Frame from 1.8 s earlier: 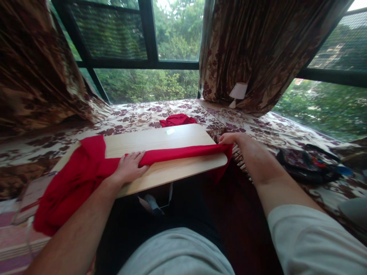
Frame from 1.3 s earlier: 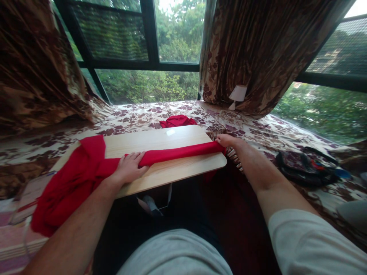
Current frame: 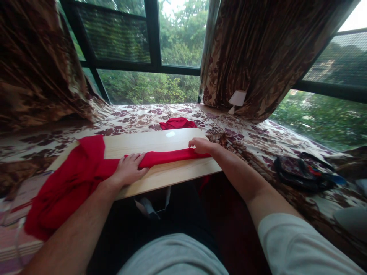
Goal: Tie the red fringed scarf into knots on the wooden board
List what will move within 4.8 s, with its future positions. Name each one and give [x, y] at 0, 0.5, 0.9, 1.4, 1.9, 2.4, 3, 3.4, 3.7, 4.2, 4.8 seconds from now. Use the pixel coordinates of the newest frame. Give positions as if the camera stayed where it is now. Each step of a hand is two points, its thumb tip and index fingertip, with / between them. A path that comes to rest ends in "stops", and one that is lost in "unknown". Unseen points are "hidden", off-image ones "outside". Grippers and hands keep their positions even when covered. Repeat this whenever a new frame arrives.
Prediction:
right hand: [195, 151]/[190, 149] [195, 152]/[192, 151] [195, 149]/[193, 149] [191, 149]/[191, 148] [188, 147]/[189, 146] [160, 161]/[164, 151] [186, 153]/[191, 145] [204, 151]/[200, 144] [216, 154]/[211, 154] [213, 150]/[213, 150] [205, 155]/[201, 146]

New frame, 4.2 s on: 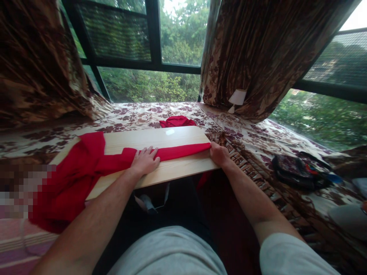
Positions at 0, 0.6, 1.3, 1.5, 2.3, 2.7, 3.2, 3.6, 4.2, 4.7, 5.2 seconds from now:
red fringed scarf: [169, 154] [168, 153] [168, 152] [168, 152] [154, 154] [148, 155] [158, 143] [146, 151] [157, 150] stops
right hand: [212, 148]/[211, 147] [204, 153]/[200, 143] [199, 143]/[198, 137] [197, 140]/[196, 134] [149, 134]/[147, 134] [134, 134]/[133, 134] [136, 148]/[135, 147] [152, 155]/[150, 143] [186, 146]/[185, 145] [191, 150]/[190, 150] [188, 151]/[187, 150]

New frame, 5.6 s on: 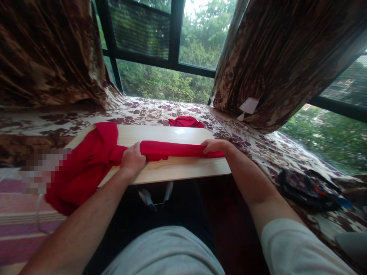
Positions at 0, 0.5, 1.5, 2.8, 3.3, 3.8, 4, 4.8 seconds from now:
right hand: [205, 153]/[204, 153] [201, 148]/[204, 150] [221, 160]/[221, 158] [222, 149]/[224, 152] [218, 148]/[221, 149] [188, 154]/[188, 150] [188, 154]/[189, 151] [188, 144]/[188, 146]

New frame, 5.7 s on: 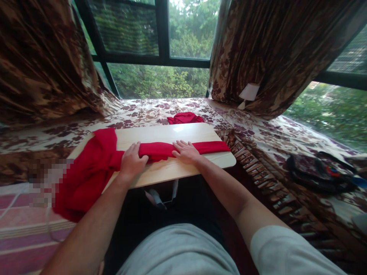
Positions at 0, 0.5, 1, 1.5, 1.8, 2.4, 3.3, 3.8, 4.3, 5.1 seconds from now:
red fringed scarf: [166, 150] [169, 151] [174, 149] [176, 150] [177, 149] [173, 150] [173, 149] [173, 148] [171, 146] [164, 147]
left hand: [145, 154]/[141, 141] [169, 156]/[165, 143] [170, 156]/[165, 143] [170, 158]/[164, 143] [170, 158]/[164, 143] [170, 159]/[164, 143] [171, 158]/[165, 143] [170, 157]/[164, 143] [170, 158]/[164, 142] [162, 150]/[160, 135]

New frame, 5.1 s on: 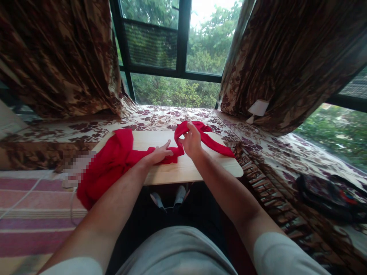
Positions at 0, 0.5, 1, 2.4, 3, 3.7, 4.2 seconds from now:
red fringed scarf: [177, 150] [178, 145] [171, 145] [173, 152] stops
left hand: [174, 153]/[172, 140] [167, 148]/[162, 128] [155, 148]/[152, 135] [152, 150]/[153, 139] [153, 150]/[151, 138] [153, 150]/[151, 139] [155, 147]/[156, 143]
right hand: [190, 122]/[188, 121] [154, 132]/[158, 124] [165, 152]/[178, 136] [211, 156]/[210, 154] [211, 157]/[210, 157] [212, 151]/[214, 154] [211, 158]/[213, 156]

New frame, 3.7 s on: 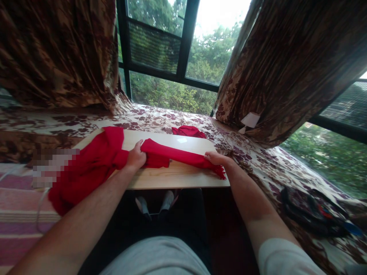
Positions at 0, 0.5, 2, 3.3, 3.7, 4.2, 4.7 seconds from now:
left hand: [143, 153]/[142, 140] [146, 149]/[148, 146] [145, 151]/[147, 145] [146, 151]/[148, 145] [147, 151]/[148, 145] [147, 150]/[149, 146] [152, 152]/[151, 147]
right hand: [204, 158]/[206, 161] [202, 165]/[204, 163] [207, 162]/[212, 164] [207, 161]/[207, 156] [199, 157]/[199, 154] [166, 153]/[166, 151] [165, 151]/[165, 151]

